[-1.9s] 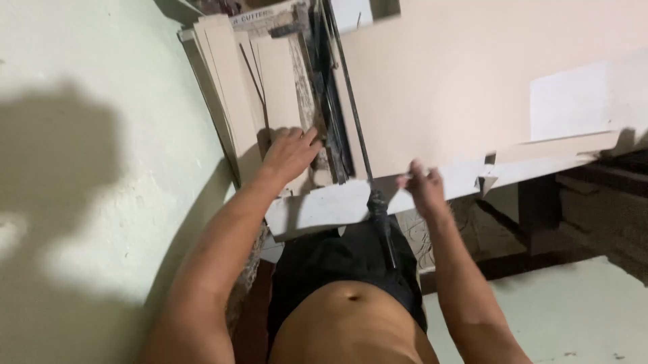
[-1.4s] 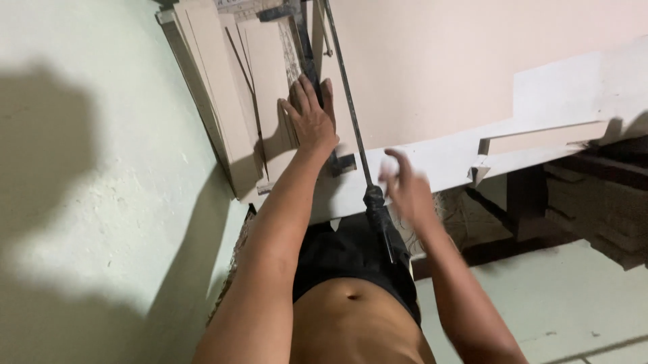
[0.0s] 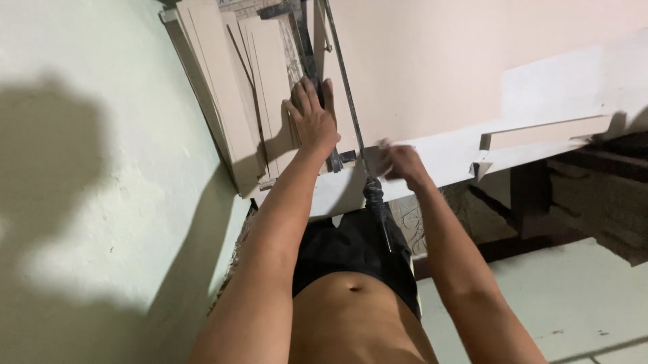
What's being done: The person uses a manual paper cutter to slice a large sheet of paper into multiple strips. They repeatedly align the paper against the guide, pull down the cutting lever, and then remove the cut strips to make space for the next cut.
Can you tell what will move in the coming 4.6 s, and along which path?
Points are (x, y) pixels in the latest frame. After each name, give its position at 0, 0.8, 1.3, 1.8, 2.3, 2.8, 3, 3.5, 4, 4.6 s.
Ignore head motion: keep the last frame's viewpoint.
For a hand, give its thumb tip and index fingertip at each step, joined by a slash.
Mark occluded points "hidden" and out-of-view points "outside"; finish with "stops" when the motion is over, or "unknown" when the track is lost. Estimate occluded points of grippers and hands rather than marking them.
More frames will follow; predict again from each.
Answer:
black cutter lever with handle: (356, 126) (356, 126) (356, 126) (350, 118) (355, 126) (355, 126) (355, 126) (347, 116) (354, 126) (354, 126)
large beige paper sheet: (410, 63) (411, 59) (407, 74) (405, 63) (405, 63) (394, 74) (390, 63) (399, 62) (398, 60) (381, 64)
beige paper strip: hidden (331, 94) (266, 95) (266, 95) (266, 95) hidden hidden hidden hidden hidden
beige paper strip: hidden hidden hidden hidden (330, 86) (267, 83) (267, 83) (267, 83) hidden hidden
beige paper strip: hidden hidden hidden hidden hidden hidden hidden (325, 70) (319, 89) (269, 87)
left hand: (338, 134)/(326, 83) (343, 152)/(337, 155) (330, 139)/(326, 90) (333, 138)/(324, 83) (357, 142)/(348, 148) (313, 126)/(318, 97) (338, 140)/(324, 87) (333, 139)/(326, 85) (335, 157)/(333, 162) (334, 136)/(324, 83)
right hand: (382, 147)/(380, 156) (399, 157)/(403, 153) (391, 145)/(392, 148) (358, 204)/(372, 177) (390, 184)/(383, 182) (392, 149)/(394, 149) (388, 138)/(388, 141) (356, 189)/(367, 171) (410, 127)/(411, 136) (387, 135)/(383, 147)

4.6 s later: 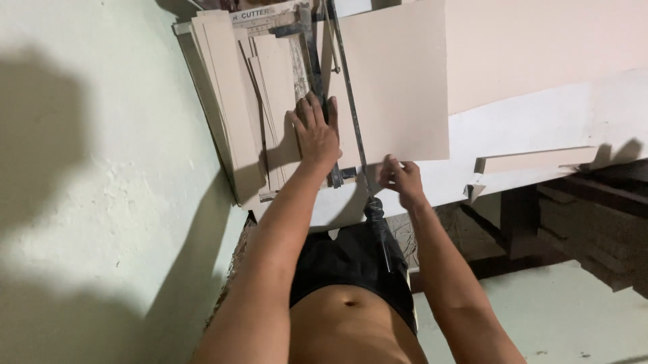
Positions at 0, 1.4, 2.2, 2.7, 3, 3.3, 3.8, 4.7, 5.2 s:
large beige paper sheet: (388, 86) (375, 93) (385, 94) (386, 102) (390, 93) (366, 104) (370, 95) (370, 95) (376, 93)
beige paper strip: hidden hidden (337, 95) (288, 121) (286, 112) (286, 112) (286, 112) hidden hidden
beige paper strip: hidden hidden hidden hidden hidden hidden hidden (337, 103) (269, 113)
left hand: (339, 152)/(333, 101) (334, 152)/(333, 108) (338, 153)/(340, 105) (305, 162)/(317, 159) (319, 149)/(329, 137) (337, 152)/(333, 111) (331, 150)/(332, 101) (343, 155)/(351, 130) (294, 170)/(301, 167)
right hand: (390, 154)/(385, 165) (383, 164)/(380, 170) (365, 236)/(382, 193) (393, 181)/(397, 181) (410, 163)/(408, 165) (380, 168)/(377, 172) (353, 226)/(374, 191) (383, 180)/(392, 172) (402, 155)/(409, 143)

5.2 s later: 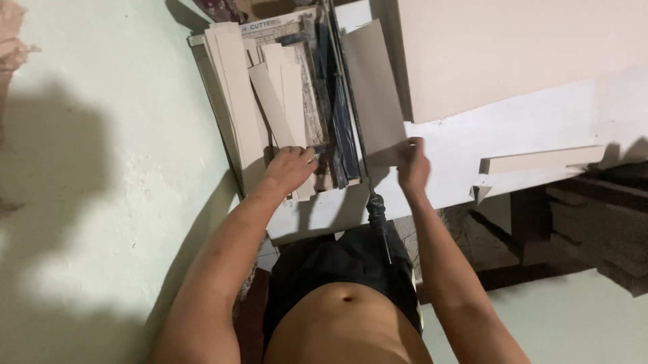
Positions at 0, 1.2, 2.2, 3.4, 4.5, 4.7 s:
black cutter lever with handle: (361, 147) (353, 134) (363, 146) (354, 131) (361, 143) (361, 143)
large beige paper sheet: (378, 95) (356, 101) (373, 94) (353, 95) (357, 108) (348, 101)
left hand: (299, 169)/(306, 167) (339, 150)/(333, 102) (291, 139)/(301, 131) (342, 151)/(335, 101) (323, 148)/(325, 141) (333, 139)/(336, 128)
right hand: (404, 154)/(410, 142) (365, 211)/(371, 184) (393, 141)/(397, 133) (362, 202)/(371, 179) (367, 152)/(371, 147) (360, 143)/(360, 139)

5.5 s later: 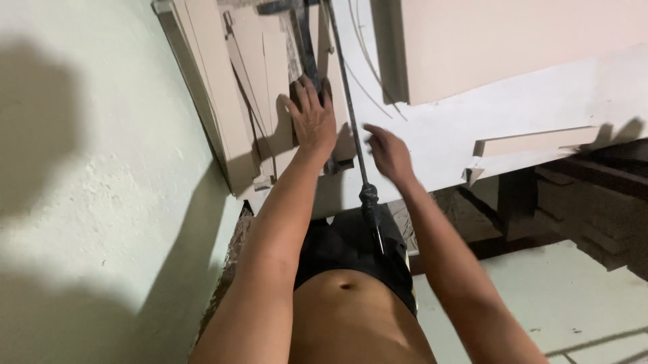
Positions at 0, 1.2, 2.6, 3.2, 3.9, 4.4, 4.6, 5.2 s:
black cutter lever with handle: (355, 131) (362, 149) (358, 132) stops
large beige paper sheet: (518, 38) (518, 38) (518, 38) (569, 2) (586, 6) (524, 48) (503, 73) (485, 63)
left hand: (328, 131)/(324, 87) (340, 174)/(344, 162) (332, 93)/(329, 67) (438, 88)/(416, 82) (484, 65)/(464, 78) (353, 143)/(349, 143) (323, 180)/(322, 173) (347, 128)/(335, 88)
right hand: (371, 140)/(363, 126) (382, 253)/(384, 207) (468, 194)/(471, 172) (486, 85)/(480, 90) (507, 91)/(487, 99) (462, 135)/(462, 138) (434, 160)/(435, 163) (389, 138)/(385, 142)

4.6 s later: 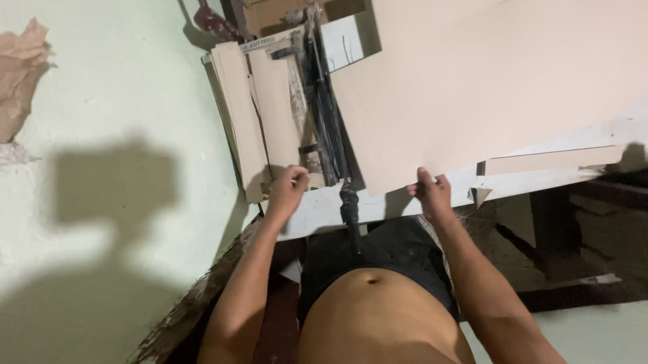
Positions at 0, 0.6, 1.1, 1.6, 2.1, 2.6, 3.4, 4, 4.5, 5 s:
large beige paper sheet: (486, 91) (460, 81) (428, 85) (428, 85) (428, 85) (459, 91) (427, 84) (427, 84) (450, 83) (460, 109)
beige paper strip: hidden hidden hidden hidden (328, 98) (276, 112) (274, 114) (274, 114) hidden hidden
beige paper strip: hidden hidden hidden hidden hidden hidden hidden (328, 111) (324, 115) (286, 131)
left hand: (308, 177)/(309, 173) (333, 137)/(323, 105) (319, 137)/(316, 90) (319, 139)/(312, 123) (331, 123)/(325, 97) (288, 160)/(296, 157) (330, 149)/(321, 99) (328, 137)/(335, 131) (324, 160)/(328, 160) (297, 178)/(293, 181)
right hand: (420, 168)/(424, 173) (376, 148)/(376, 154) (341, 169)/(352, 163) (334, 211)/(351, 183) (333, 206)/(359, 176) (428, 153)/(433, 159) (342, 198)/(370, 167) (373, 181)/(386, 173) (412, 144)/(414, 156) (402, 175)/(407, 180)

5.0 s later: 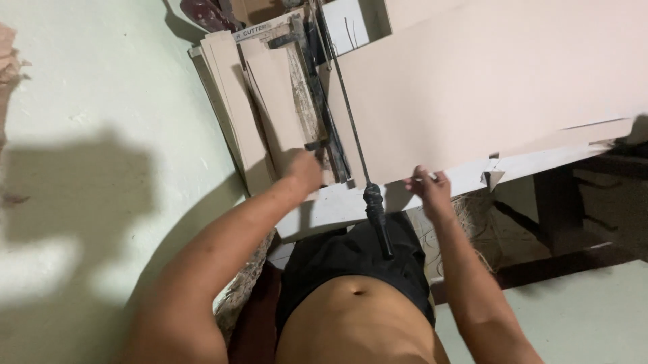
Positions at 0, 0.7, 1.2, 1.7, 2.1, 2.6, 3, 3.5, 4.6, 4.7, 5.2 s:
large beige paper sheet: (486, 91) (467, 77) (473, 79) (478, 65) (472, 77) (463, 69) (463, 69) (477, 68) (476, 60) (476, 60) (481, 69)
beige paper strip: (291, 126) (282, 112) (282, 112) hidden hidden hidden hidden hidden hidden hidden hidden
beige paper strip: hidden hidden (334, 92) (303, 109) (284, 110) (284, 110) (284, 110) hidden hidden hidden hidden
beige paper strip: hidden hidden hidden hidden hidden hidden (337, 91) (277, 113) (269, 105) (269, 105) hidden
beige paper strip: hidden hidden hidden hidden hidden hidden hidden hidden (339, 87) (339, 102) (285, 115)
left hand: (307, 177)/(303, 180) (336, 141)/(328, 86) (340, 142)/(331, 89) (322, 164)/(327, 164) (297, 139)/(307, 127) (329, 138)/(323, 93) (333, 138)/(334, 89) (303, 153)/(303, 158) (343, 140)/(347, 110) (350, 150)/(353, 137) (300, 159)/(306, 158)
right hand: (420, 164)/(424, 169) (397, 143)/(392, 161) (363, 206)/(375, 176) (437, 127)/(440, 137) (412, 148)/(415, 150) (360, 189)/(383, 156) (360, 204)/(377, 175) (438, 136)/(441, 140) (366, 207)/(384, 185) (385, 182)/(393, 174) (421, 152)/(425, 153)

